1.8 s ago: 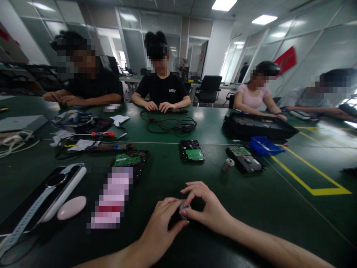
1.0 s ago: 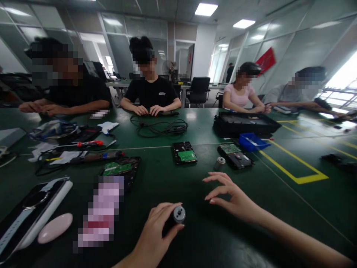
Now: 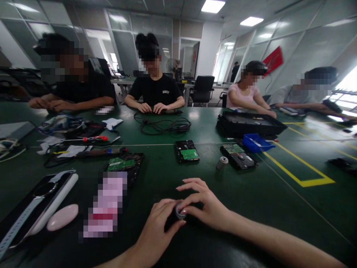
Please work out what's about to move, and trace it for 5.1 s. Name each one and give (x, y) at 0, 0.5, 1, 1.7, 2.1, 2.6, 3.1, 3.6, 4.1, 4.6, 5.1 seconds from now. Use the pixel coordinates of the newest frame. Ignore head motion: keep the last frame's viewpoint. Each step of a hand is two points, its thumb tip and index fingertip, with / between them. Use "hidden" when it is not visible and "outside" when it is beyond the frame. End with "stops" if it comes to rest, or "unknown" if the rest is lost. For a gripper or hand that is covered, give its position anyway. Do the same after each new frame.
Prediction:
right hand: (182, 211)/(178, 208) (179, 212)/(185, 211) (183, 206)/(178, 207) (227, 214)/(222, 208) (215, 207)/(211, 206) (183, 209)/(178, 210) (181, 209)/(181, 209) (180, 211)/(181, 208) (182, 207)/(177, 209) (181, 208)/(179, 208) (208, 201)/(207, 199)

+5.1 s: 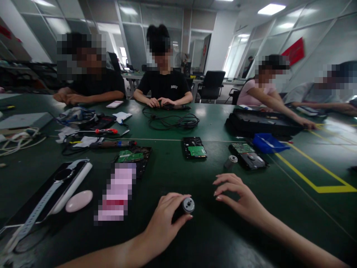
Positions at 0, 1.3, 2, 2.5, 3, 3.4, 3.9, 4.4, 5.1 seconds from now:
left hand: (188, 215)/(191, 198) (188, 215)/(190, 202) (187, 213)/(190, 202) (183, 212)/(186, 194) (189, 202)/(183, 199) (164, 196)/(155, 195) (150, 204)/(151, 199) (191, 200)/(191, 196) (189, 203)/(193, 198)
right hand: (216, 198)/(215, 197) (188, 204)/(185, 203) (189, 206)/(185, 203) (188, 224)/(186, 195) (186, 219)/(183, 201) stops

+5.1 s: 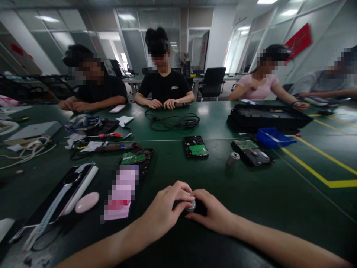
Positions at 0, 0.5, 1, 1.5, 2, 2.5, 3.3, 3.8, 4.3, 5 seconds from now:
tiny dark metal gear: hidden hidden (182, 198) hidden hidden hidden (160, 202) hidden hidden hidden
left hand: (190, 202)/(193, 197) (194, 206)/(196, 190) (175, 197)/(164, 200) (154, 208)/(153, 206) (188, 199)/(189, 198) (186, 203)/(195, 191) (157, 202)/(156, 200) (150, 207)/(151, 203) (188, 202)/(190, 201) (190, 211)/(190, 190)
right hand: (188, 219)/(186, 201) (189, 219)/(187, 202) (189, 220)/(185, 201) (189, 219)/(185, 200) (189, 219)/(185, 200) (189, 219)/(185, 198) (189, 219)/(184, 200) (190, 219)/(184, 201) (189, 219)/(185, 201) (195, 215)/(188, 194)

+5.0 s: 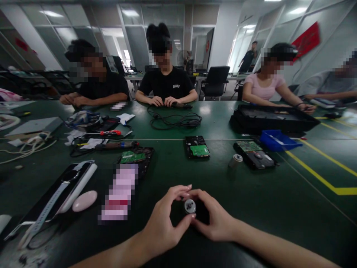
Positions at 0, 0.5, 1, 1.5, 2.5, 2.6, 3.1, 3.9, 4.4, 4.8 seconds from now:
tiny dark metal gear: hidden hidden (202, 201) (231, 212) hidden hidden hidden hidden (194, 199) hidden
left hand: (190, 214)/(191, 193) (191, 216)/(189, 196) (192, 217)/(189, 199) (193, 219)/(192, 202) stops
right hand: (195, 219)/(188, 197) (193, 211)/(188, 205) (202, 203)/(201, 200) (233, 217)/(224, 206) (191, 209)/(186, 204) (190, 212)/(187, 205) (189, 207)/(190, 206) (191, 205)/(189, 205) (199, 197)/(195, 196) (232, 212)/(227, 207)

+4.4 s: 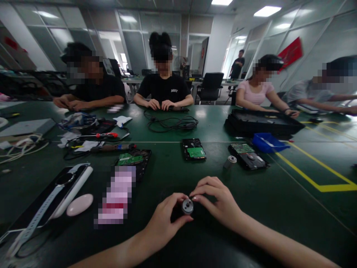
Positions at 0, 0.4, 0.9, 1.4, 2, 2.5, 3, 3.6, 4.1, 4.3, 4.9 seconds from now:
tiny dark metal gear: (191, 198) hidden hidden hidden hidden hidden hidden (197, 204) hidden hidden hidden
left hand: (191, 218)/(189, 200) (190, 217)/(189, 201) (190, 217)/(189, 200) (188, 216)/(188, 200) (188, 216)/(190, 201) (188, 216)/(189, 200) (188, 216)/(189, 201) (188, 216)/(189, 201) (189, 217)/(189, 201) (188, 217)/(189, 201) (180, 220)/(186, 198)
right hand: (196, 196)/(192, 195) (227, 210)/(222, 206) (221, 211)/(217, 207) (186, 206)/(184, 203) (187, 209)/(189, 205) (191, 201)/(188, 200) (226, 214)/(220, 206) (203, 208)/(215, 215) (189, 206)/(205, 216) (190, 207)/(204, 217) (186, 224)/(189, 199)

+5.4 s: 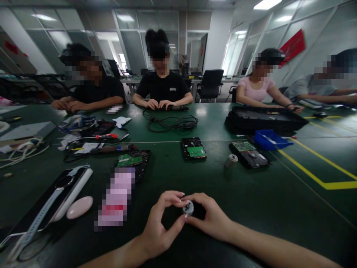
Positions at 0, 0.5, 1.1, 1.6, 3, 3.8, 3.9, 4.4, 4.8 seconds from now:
tiny dark metal gear: hidden hidden hidden hidden hidden (229, 207) (230, 209) (194, 201) hidden
left hand: (182, 215)/(182, 206) (186, 203)/(185, 200) (151, 212)/(156, 204) (177, 204)/(178, 202) (187, 216)/(181, 191) (188, 214)/(180, 190) (187, 214)/(180, 190) stops
right hand: (184, 221)/(181, 204) (184, 222)/(182, 204) (184, 222)/(180, 203) (184, 223)/(181, 203) (187, 212)/(193, 202) (231, 213)/(231, 206) (231, 216)/(230, 205) (200, 204)/(204, 203) (190, 203)/(192, 206)

